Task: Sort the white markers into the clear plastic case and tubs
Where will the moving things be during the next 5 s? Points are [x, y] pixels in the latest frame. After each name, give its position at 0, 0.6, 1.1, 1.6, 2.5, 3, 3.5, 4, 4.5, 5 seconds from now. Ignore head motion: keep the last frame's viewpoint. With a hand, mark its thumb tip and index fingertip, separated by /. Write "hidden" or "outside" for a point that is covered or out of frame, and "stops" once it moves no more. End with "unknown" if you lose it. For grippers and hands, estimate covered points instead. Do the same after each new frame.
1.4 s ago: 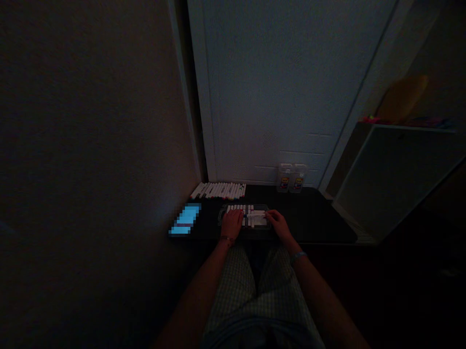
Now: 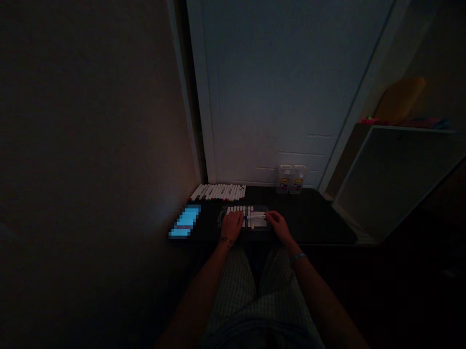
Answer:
left hand: [243, 216]/[243, 217] [243, 216]/[243, 216] [243, 216]/[243, 216] [243, 216]/[243, 217] [242, 216]/[243, 216] [243, 216]/[244, 216] [252, 223]/[250, 214] [254, 226]/[256, 219] stops
right hand: [268, 216]/[266, 216] [268, 216]/[266, 215] [268, 216]/[266, 215] [268, 216]/[266, 215] [268, 216]/[265, 215] [270, 215]/[266, 213] [269, 215]/[267, 211] [266, 218]/[264, 213] [268, 217]/[266, 212] [257, 228]/[256, 220]

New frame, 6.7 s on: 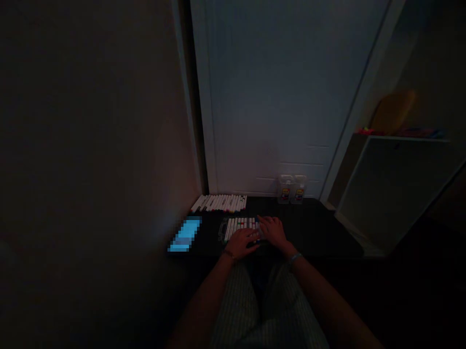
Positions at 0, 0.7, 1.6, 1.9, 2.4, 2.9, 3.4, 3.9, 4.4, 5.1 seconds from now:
white marker: [245, 203] [245, 203] [245, 203] [245, 203] [243, 200] [255, 200] [269, 202] [274, 209] [251, 221] [258, 228]
left hand: [258, 246]/[261, 237] [258, 245]/[261, 238] [257, 245]/[259, 236] [255, 241]/[256, 234] [251, 237]/[255, 232] [250, 235]/[255, 229] [251, 233]/[256, 229] [257, 241]/[261, 229] [251, 231]/[247, 219] [250, 230]/[250, 228]
right hand: [261, 224]/[258, 216] [262, 229]/[259, 221] [262, 228]/[258, 221] [253, 212]/[253, 210] [243, 202]/[247, 196] [255, 205]/[254, 200] [266, 212]/[263, 209] [274, 221]/[268, 218] [263, 231]/[256, 228] [269, 222]/[265, 221]

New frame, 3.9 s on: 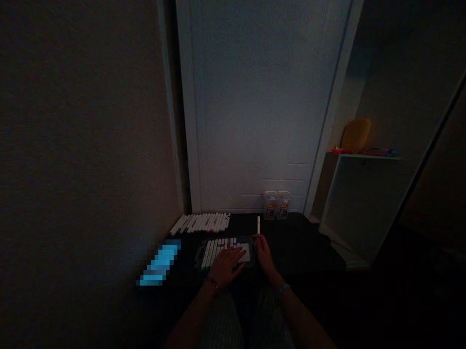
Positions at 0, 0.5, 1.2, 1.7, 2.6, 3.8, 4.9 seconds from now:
white marker: [258, 229] [236, 244] [242, 251] [242, 248] [250, 242] [241, 252] [241, 252]
left hand: [242, 267]/[246, 252] [235, 255]/[232, 242] [235, 254]/[235, 252] [234, 254]/[234, 252] [243, 267]/[241, 251] [244, 270]/[242, 251] [245, 270]/[243, 255]
right hand: [259, 242]/[253, 239] [249, 255]/[240, 252] [254, 244]/[250, 243] [254, 243]/[251, 241] [262, 239]/[261, 240] [245, 249]/[240, 244] [253, 241]/[251, 236]

